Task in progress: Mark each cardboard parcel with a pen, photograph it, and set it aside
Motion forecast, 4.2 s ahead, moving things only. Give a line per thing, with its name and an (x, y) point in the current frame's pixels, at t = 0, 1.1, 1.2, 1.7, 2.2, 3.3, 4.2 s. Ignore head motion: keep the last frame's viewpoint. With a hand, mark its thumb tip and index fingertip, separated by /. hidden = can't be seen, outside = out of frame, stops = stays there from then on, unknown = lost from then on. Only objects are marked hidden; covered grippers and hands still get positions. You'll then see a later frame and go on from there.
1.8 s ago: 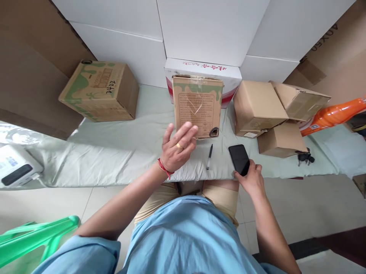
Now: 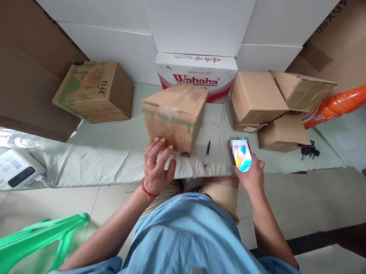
green-printed coconut carton: (174, 118) (94, 136) (76, 135) (76, 133) hidden (68, 135) (68, 135)
left hand: (173, 157)/(174, 147) (118, 182)/(89, 167) (108, 177)/(84, 162) (151, 154)/(155, 151) unknown
right hand: (235, 166)/(250, 153) (138, 147)/(138, 148) (126, 150)/(130, 146) (202, 160)/(199, 161) (225, 170)/(221, 171) (251, 131)/(279, 112) (241, 124)/(251, 109)

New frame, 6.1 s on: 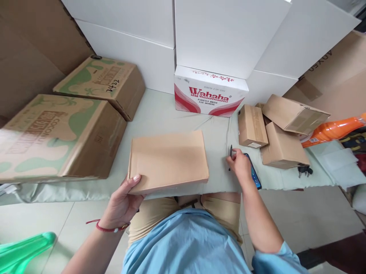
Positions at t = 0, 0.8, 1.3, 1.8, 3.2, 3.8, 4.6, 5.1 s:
plain brown parcel with taped ends: (168, 161) (199, 158) (192, 162) (190, 162) (219, 161) (197, 175) (202, 168) (198, 166)
pen with black grip: (230, 156) (237, 142) stops
left hand: (141, 173)/(141, 174) (157, 175)/(171, 161) (163, 172)/(160, 167) (148, 170)/(156, 168) (185, 195)/(184, 177) (156, 164)/(160, 167) (140, 174)/(157, 174) (169, 186)/(169, 172)
right hand: (230, 156)/(232, 150) (229, 164)/(224, 158) (222, 177)/(219, 163) (224, 196)/(222, 187) (237, 176)/(239, 162) (223, 198)/(222, 191) (231, 175)/(231, 164) (218, 188)/(219, 174)

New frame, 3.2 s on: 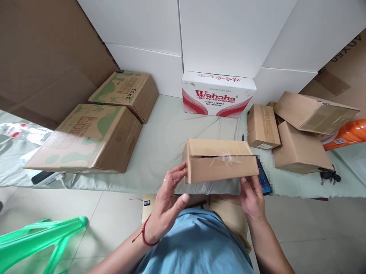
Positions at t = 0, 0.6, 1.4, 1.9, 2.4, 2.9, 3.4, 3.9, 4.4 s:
plain brown parcel with taped ends: (220, 161) (196, 173) (203, 167) (202, 166) (220, 167) (216, 168) (213, 158) (204, 158) (199, 160)
left hand: (185, 191)/(187, 175) (162, 162)/(167, 165) (147, 170)/(163, 171) (175, 184)/(175, 171) (187, 204)/(194, 186) (182, 197)/(183, 177) (186, 202)/(179, 178) (177, 187)/(170, 181) (165, 185)/(160, 178)
right hand: (242, 178)/(245, 163) (223, 198)/(218, 190) (234, 176)/(235, 165) (223, 189)/(225, 175) (246, 177)/(244, 167) (245, 178)/(245, 164) (239, 180)/(241, 166) (234, 180)/(238, 160) (222, 187)/(218, 180)

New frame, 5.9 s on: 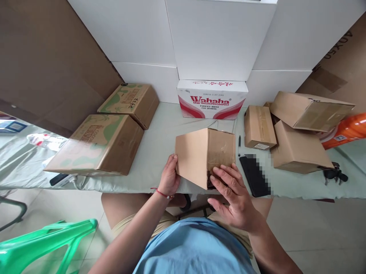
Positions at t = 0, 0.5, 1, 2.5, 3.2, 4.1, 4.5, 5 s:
plain brown parcel with taped ends: (205, 156) (207, 124) (201, 119) (204, 117) (204, 121) (204, 124) (204, 117) (207, 118)
pen with black grip: (239, 145) (239, 145) (239, 145) hidden (230, 145) (221, 143) (206, 137) (208, 135)
left hand: (178, 156)/(179, 158) (187, 129)/(188, 130) (203, 143)/(185, 110) (209, 142)/(197, 122) (205, 144)/(195, 128) (204, 151)/(191, 133) (201, 140)/(188, 123) (203, 140)/(193, 125)
right hand: (212, 197)/(208, 178) (215, 152)/(203, 141) (218, 147)/(208, 152) (221, 141)/(212, 138) (232, 150)/(231, 141) (223, 138)/(217, 131) (192, 135)/(190, 132) (195, 132)/(194, 131)

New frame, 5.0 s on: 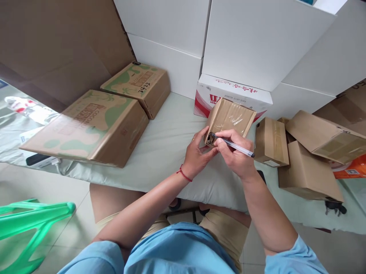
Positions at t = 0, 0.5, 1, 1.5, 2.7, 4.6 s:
black smartphone: (261, 177) (261, 177) (261, 177) (261, 177) (259, 188) (245, 159)
plain brown parcel with taped ends: (230, 123) (232, 122) (231, 121) (230, 123) (222, 131) hidden
pen with black grip: (234, 146) (236, 144) (231, 149) (264, 173) (215, 178) (215, 178)
left hand: (221, 148)/(211, 127) (218, 149)/(211, 129) (216, 147)/(210, 130) (216, 140)/(204, 127) (208, 154)/(196, 143) unknown
right hand: (218, 139)/(216, 137) (222, 138)/(219, 139) (217, 144)/(214, 145) (255, 161)/(251, 157) (254, 191)/(272, 184) (222, 166)/(251, 155)

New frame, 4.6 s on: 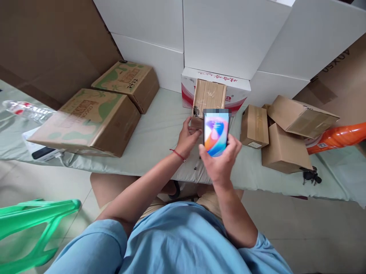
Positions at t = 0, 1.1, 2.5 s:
black smartphone: (216, 133) hidden (235, 160)
plain brown parcel with taped ends: hidden (208, 105) (162, 120)
right hand: (202, 144)/(226, 133) (219, 117)/(221, 105) (206, 164)/(204, 168)

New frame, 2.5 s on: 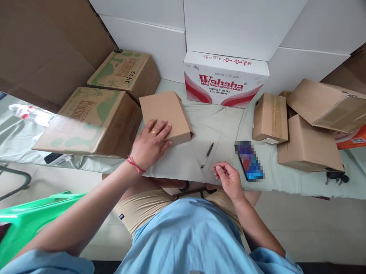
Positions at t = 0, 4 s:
plain brown parcel with taped ends: (166, 118) (158, 88)
long brown parcel with brown tape: (327, 105) (248, 143)
left hand: (168, 140)/(169, 126) (157, 160)/(158, 156)
right hand: (216, 165)/(213, 168) (258, 179)/(280, 134)

